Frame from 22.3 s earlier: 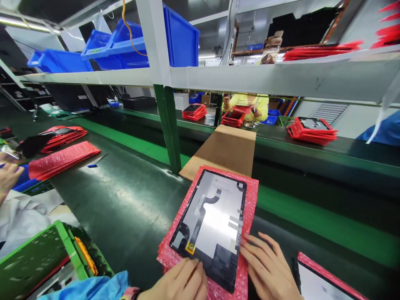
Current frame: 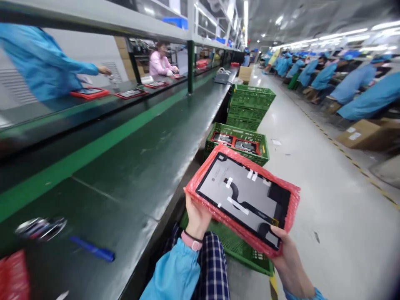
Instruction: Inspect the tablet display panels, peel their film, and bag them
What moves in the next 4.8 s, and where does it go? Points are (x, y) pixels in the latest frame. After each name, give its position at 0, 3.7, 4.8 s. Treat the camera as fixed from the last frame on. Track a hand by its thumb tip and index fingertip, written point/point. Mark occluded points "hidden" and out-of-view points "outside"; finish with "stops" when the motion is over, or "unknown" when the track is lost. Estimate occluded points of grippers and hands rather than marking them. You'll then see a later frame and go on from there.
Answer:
bundle of display panels in red bubble bags: (242, 198) (117, 213) (117, 213)
bundle of display panels in red bubble bags: hidden (241, 217) (82, 210)
left hand: (188, 186)/(201, 177) (207, 219)/(219, 214) outside/(30, 178)

